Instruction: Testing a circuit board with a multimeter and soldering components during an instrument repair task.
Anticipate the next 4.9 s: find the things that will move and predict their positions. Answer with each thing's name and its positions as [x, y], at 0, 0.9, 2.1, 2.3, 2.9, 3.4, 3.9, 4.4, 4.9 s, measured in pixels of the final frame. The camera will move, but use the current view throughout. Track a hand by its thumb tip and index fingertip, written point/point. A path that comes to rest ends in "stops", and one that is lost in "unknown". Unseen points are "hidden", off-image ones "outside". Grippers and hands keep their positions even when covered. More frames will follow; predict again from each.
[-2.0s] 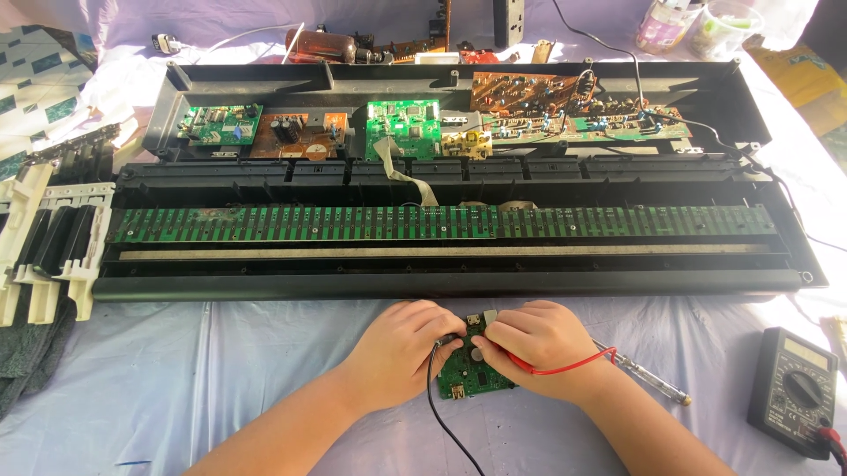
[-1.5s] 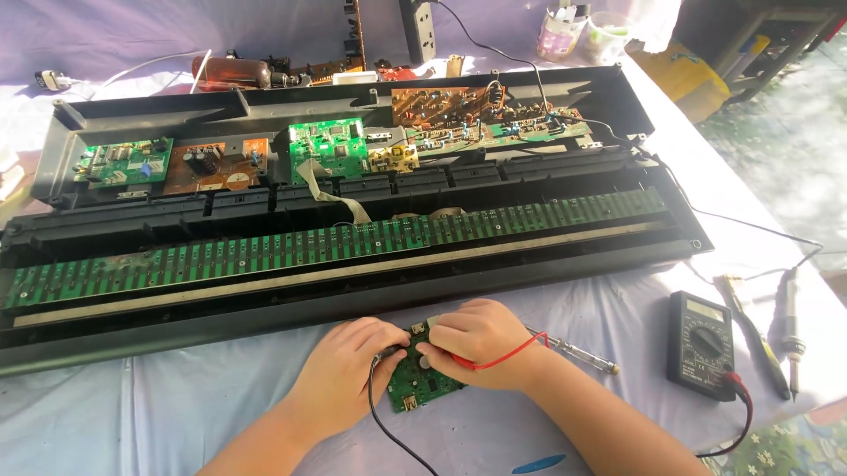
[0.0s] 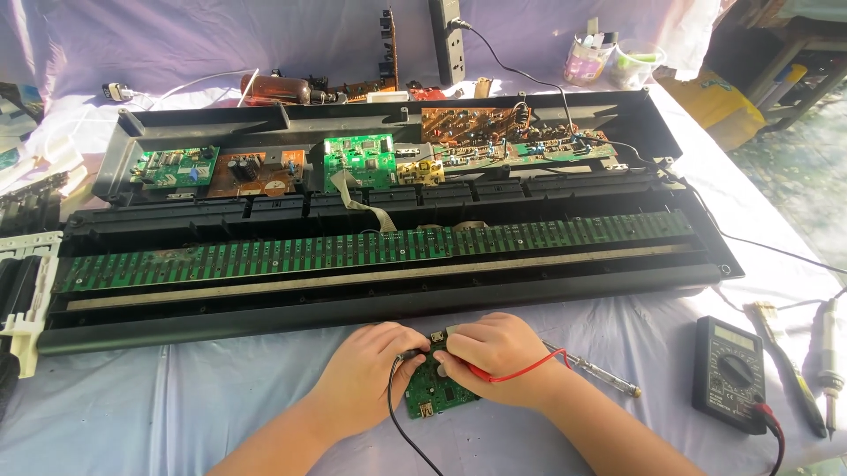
red multimeter probe: [474, 369] [477, 341] [481, 348] [479, 348] [482, 347] stops
right hand: [442, 349]/[475, 362] [449, 329]/[474, 346] [457, 319]/[479, 355] [454, 320]/[478, 356] [457, 317]/[479, 353] stops

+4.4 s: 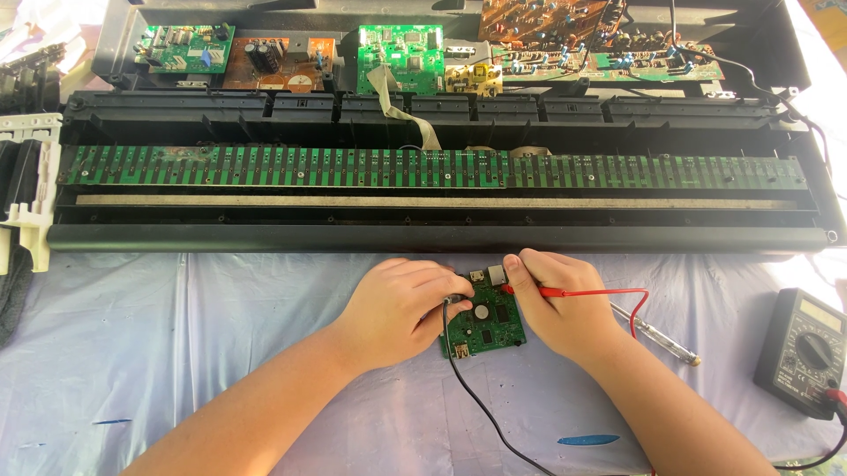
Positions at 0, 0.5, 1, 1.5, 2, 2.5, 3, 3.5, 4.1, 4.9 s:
right hand: [514, 256]/[531, 298] [513, 257]/[530, 298] [513, 257]/[528, 300] [510, 258]/[532, 300] [509, 259]/[537, 300] [512, 257]/[534, 300] [509, 257]/[530, 298] [512, 259]/[535, 301] [515, 260]/[541, 304] [510, 269]/[539, 313]

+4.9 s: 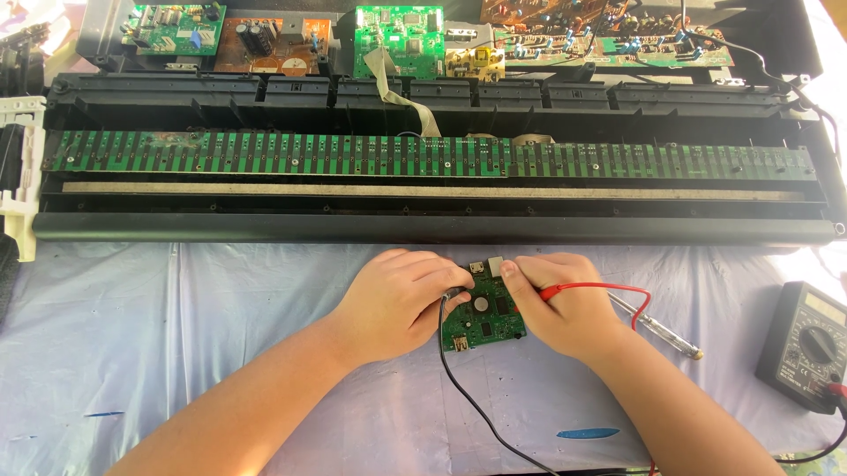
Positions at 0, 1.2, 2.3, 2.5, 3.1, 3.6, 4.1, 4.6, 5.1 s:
right hand: [510, 261]/[540, 306] [503, 265]/[533, 311] [512, 253]/[540, 298] [516, 251]/[542, 300] [498, 277]/[523, 310] [516, 263]/[540, 296] [507, 254]/[525, 294] [512, 249]/[540, 296] [510, 252]/[541, 298]

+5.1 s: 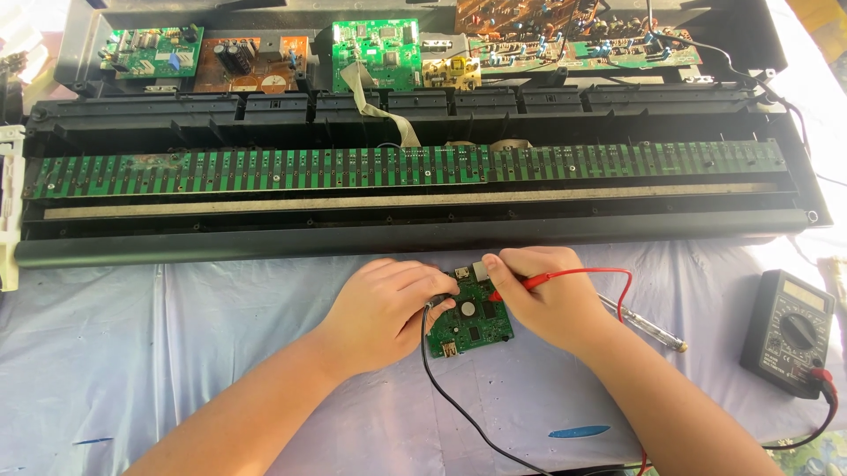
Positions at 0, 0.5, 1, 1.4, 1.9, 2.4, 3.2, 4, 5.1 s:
red multimeter probe: [525, 284] [530, 281] [529, 281] [530, 280] [528, 282] [524, 293] [528, 291] [509, 292] [523, 289]
black multimeter probe: [438, 299] [437, 301] [438, 300] [437, 299] [433, 294] [429, 283] [420, 272] [448, 301] [452, 304]
left hand: [447, 299]/[452, 294] [448, 300]/[453, 295] [449, 300]/[454, 295] [449, 300]/[454, 295] [448, 297]/[453, 293] [443, 287]/[450, 285] [433, 275]/[441, 277] [439, 299]/[448, 290] [441, 299]/[452, 287]
right hand: [493, 257]/[525, 301] [499, 251]/[528, 296] [496, 254]/[527, 297] [496, 254]/[529, 297] [494, 254]/[528, 297] [485, 271]/[524, 309] [494, 267]/[529, 306] [471, 281]/[484, 292] [493, 257]/[523, 295]

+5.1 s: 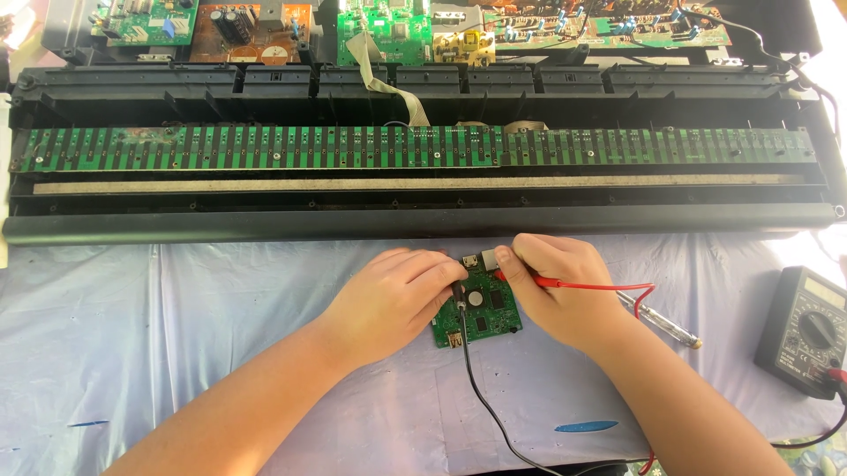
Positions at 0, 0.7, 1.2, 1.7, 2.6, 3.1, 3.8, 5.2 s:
red multimeter probe: [535, 280] [544, 281] [536, 290] [532, 290] [519, 303] [518, 298] [513, 292] [511, 300]
black multimeter probe: [459, 294] [459, 298] [460, 300] [458, 297] [464, 284] [449, 271] [445, 270] [463, 281]
left hand: [448, 288]/[459, 276] [454, 291]/[460, 284] [453, 291]/[461, 285] [454, 291]/[460, 286] [463, 314]/[458, 301] [451, 288]/[447, 286] [443, 277]/[445, 275] [460, 291]/[455, 276]
right hand: [504, 245]/[535, 287] [512, 253]/[540, 300] [495, 263]/[532, 309] [492, 263]/[526, 305] [477, 288]/[505, 317] [487, 274]/[517, 306] [473, 274]/[490, 291] [473, 287]/[467, 265]

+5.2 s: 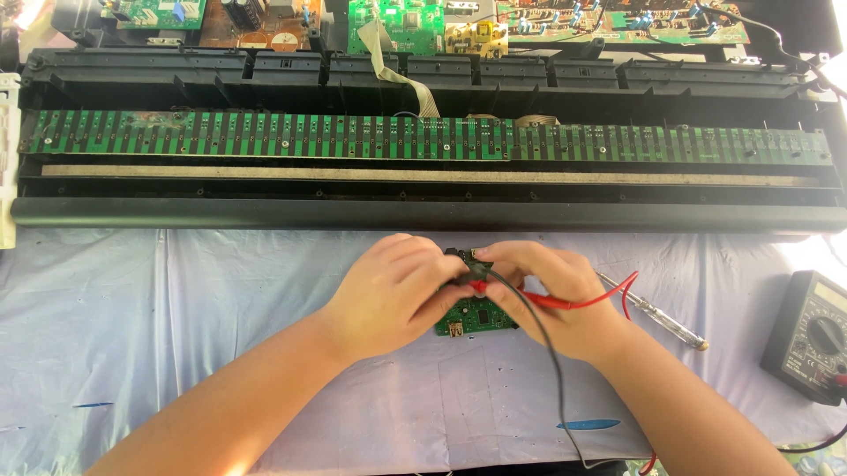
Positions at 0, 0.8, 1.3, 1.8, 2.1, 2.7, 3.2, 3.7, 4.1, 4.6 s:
clear-handled tester screwdriver: [656, 315] [656, 315] [656, 315] [656, 315] [656, 315] [605, 210] [561, 249] [572, 263] [561, 271] [546, 290]
left hand: [467, 285]/[463, 270] [478, 294]/[484, 278] [452, 289]/[476, 284] [448, 280]/[478, 280] [441, 282]/[480, 270] [468, 288]/[464, 249] [472, 285]/[467, 251] [472, 285]/[468, 254] [460, 281]/[466, 255] [451, 272]/[450, 257]

